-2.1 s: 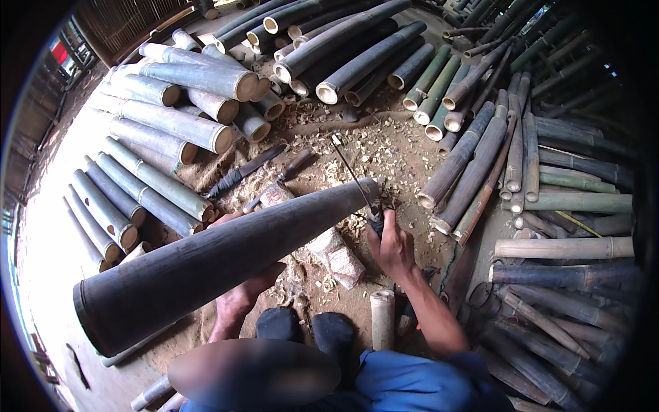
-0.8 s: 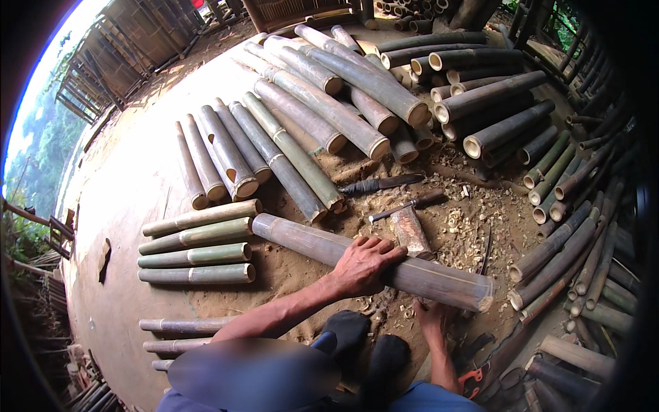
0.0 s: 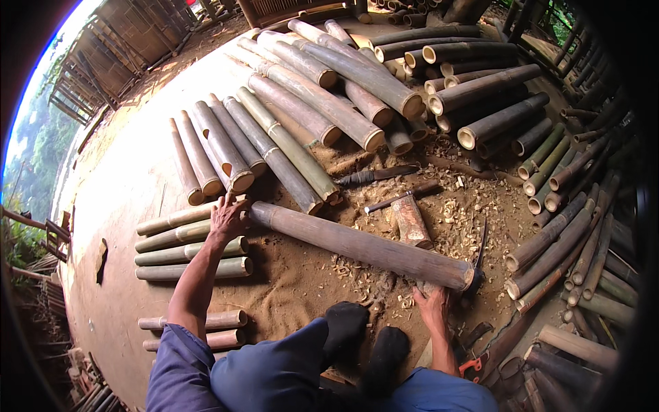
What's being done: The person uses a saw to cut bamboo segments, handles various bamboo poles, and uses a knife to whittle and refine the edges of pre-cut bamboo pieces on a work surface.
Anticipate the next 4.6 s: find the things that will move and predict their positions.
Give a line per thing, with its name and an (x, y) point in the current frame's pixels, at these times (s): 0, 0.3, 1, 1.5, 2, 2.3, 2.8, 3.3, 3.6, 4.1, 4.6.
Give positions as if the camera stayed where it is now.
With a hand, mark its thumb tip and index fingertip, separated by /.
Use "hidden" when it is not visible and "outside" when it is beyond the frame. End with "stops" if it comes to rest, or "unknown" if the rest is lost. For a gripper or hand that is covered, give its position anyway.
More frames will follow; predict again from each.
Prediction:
large dark gray bamboo tube: (360, 247) (360, 247) (347, 242) (323, 253) (320, 253) stops
long knife with dark wrapped handle: (480, 257) (480, 257) (480, 257) (480, 257) (480, 257) (481, 263) (433, 272) (430, 267) (428, 267) (429, 265) (432, 270)
short wooden log block: (420, 252) (420, 252) (413, 260) (405, 273) stops
slim pale green bamboo tube: (189, 216) (171, 226) (190, 218) stops
olive green bamboo tube: (187, 235) (171, 242) (186, 240) stops
left hand: (246, 222)/(248, 203) (217, 239)/(218, 224) (349, 256)/(362, 232) (324, 266)/(341, 246) (320, 269)/(339, 242) (355, 285)/(369, 258) (358, 281)/(362, 260) stops
right hand: (413, 292)/(437, 275) (411, 288)/(437, 271) (395, 304)/(431, 279) (395, 310)/(414, 303) (445, 314)/(453, 320) (464, 279)/(479, 278) (417, 310)/(433, 295) (415, 306)/(428, 298) stops

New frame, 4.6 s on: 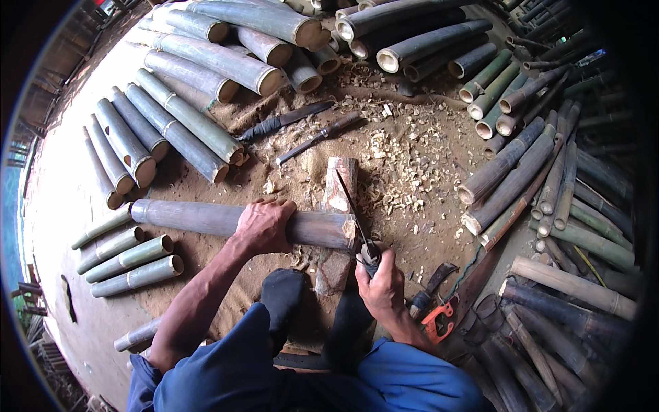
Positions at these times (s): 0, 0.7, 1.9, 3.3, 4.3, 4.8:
long knife with dark wrapped handle: (357, 224) (355, 209) (358, 206) (364, 222) (359, 225) (365, 229)

